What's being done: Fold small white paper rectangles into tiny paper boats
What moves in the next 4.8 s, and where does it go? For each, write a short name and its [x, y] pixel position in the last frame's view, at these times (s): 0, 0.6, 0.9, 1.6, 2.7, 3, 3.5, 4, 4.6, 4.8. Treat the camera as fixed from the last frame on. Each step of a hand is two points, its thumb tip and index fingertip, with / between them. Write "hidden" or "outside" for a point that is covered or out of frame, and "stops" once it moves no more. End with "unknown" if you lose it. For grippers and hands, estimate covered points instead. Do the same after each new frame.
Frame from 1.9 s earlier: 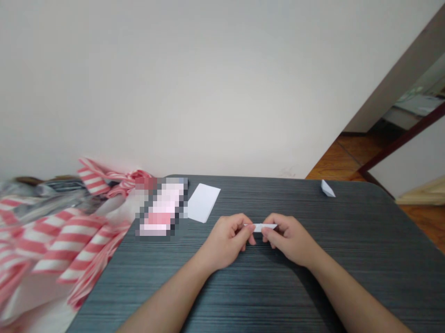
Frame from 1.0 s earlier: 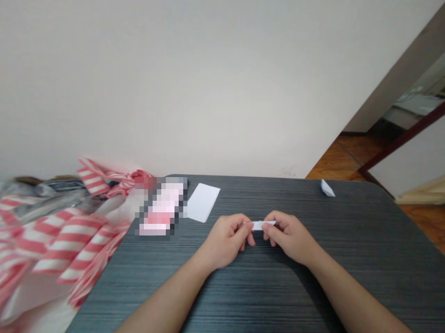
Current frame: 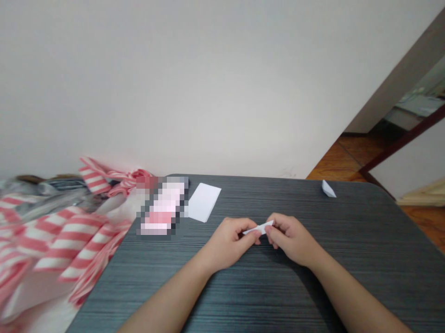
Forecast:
left hand: [261, 232]/[260, 245] [258, 230]/[258, 244] [264, 239]/[262, 246] [261, 235]/[260, 242] [256, 228]/[256, 229] [257, 228]/[255, 233] [255, 229]/[255, 235] [255, 231]/[259, 236] [255, 231]/[258, 241] [255, 231]/[259, 241]
right hand: [265, 228]/[269, 240] [262, 233]/[263, 235] [261, 232]/[263, 236] [262, 232]/[264, 240] [266, 228]/[264, 236] stops

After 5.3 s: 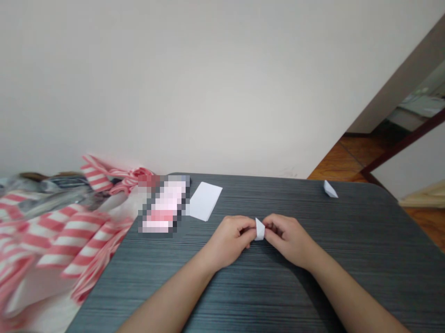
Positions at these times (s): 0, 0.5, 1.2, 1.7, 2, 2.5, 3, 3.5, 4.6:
tiny white paper boat: [260, 229] [261, 229] [261, 231] [260, 230] [260, 231] [260, 232] [260, 230] [259, 228] [261, 218]
left hand: [256, 231]/[259, 243] [256, 232]/[258, 243] [255, 233]/[257, 244] [256, 232]/[258, 242] [256, 233]/[259, 243] [256, 234]/[257, 244] [255, 231]/[259, 241] [255, 230]/[260, 238] [252, 216]/[253, 212]
right hand: [265, 232]/[263, 234] [265, 232]/[262, 235] [265, 233]/[262, 236] [264, 232]/[262, 234] [264, 233]/[262, 235] [264, 234]/[262, 236] [265, 232]/[266, 238] [265, 233]/[263, 237] [271, 221]/[268, 218]

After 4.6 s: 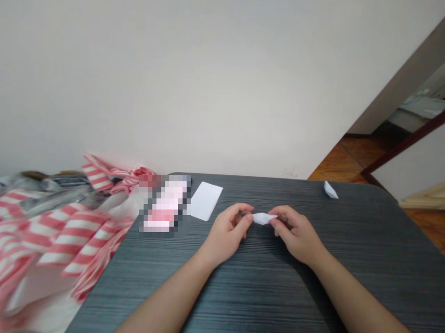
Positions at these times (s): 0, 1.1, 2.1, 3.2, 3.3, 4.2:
tiny white paper boat: [262, 218] [266, 212] [339, 187] [323, 190] stops
left hand: [253, 216]/[254, 212] [251, 211]/[252, 206] [281, 216]/[276, 212] [264, 218]/[264, 217] [256, 219]/[258, 218] [211, 206]/[209, 207]
right hand: [272, 221]/[269, 218] [277, 216]/[275, 221] [346, 193]/[346, 200] [306, 204]/[306, 209] [291, 207]/[290, 206] [273, 219]/[268, 206]

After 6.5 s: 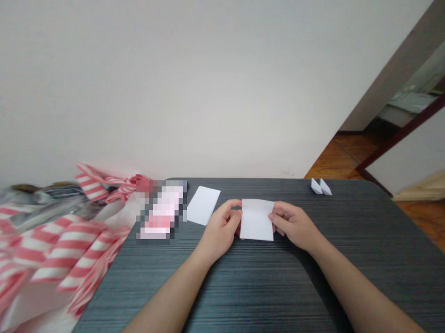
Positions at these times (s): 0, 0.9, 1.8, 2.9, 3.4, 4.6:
white rectangular paper sheet: [257, 220] [258, 230] [259, 222] [262, 219] [263, 230] [267, 237]
left hand: [244, 212]/[246, 208] [247, 214]/[248, 216] [250, 217]/[247, 227] [252, 218]/[253, 226] [256, 226]/[256, 241] [258, 232]/[256, 247]
right hand: [268, 216]/[263, 215] [266, 225]/[259, 221] [267, 222]/[262, 212] [268, 218]/[263, 211] [264, 224]/[258, 217] [260, 221]/[258, 229]

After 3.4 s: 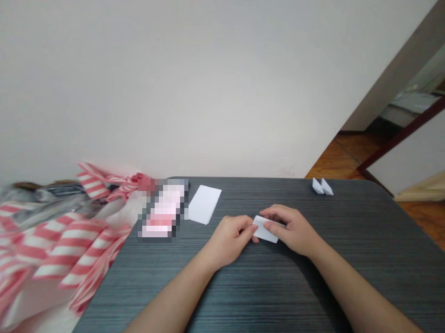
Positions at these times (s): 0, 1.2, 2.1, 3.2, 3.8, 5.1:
left hand: [258, 227]/[257, 241] [260, 233]/[258, 247] [257, 230]/[257, 245] [256, 226]/[256, 241] [255, 225]/[254, 236] [255, 221]/[257, 226]
right hand: [266, 224]/[260, 218] [262, 222]/[260, 230] [263, 222]/[264, 232] [269, 220]/[272, 233] [272, 219]/[281, 236] [274, 217]/[276, 228]

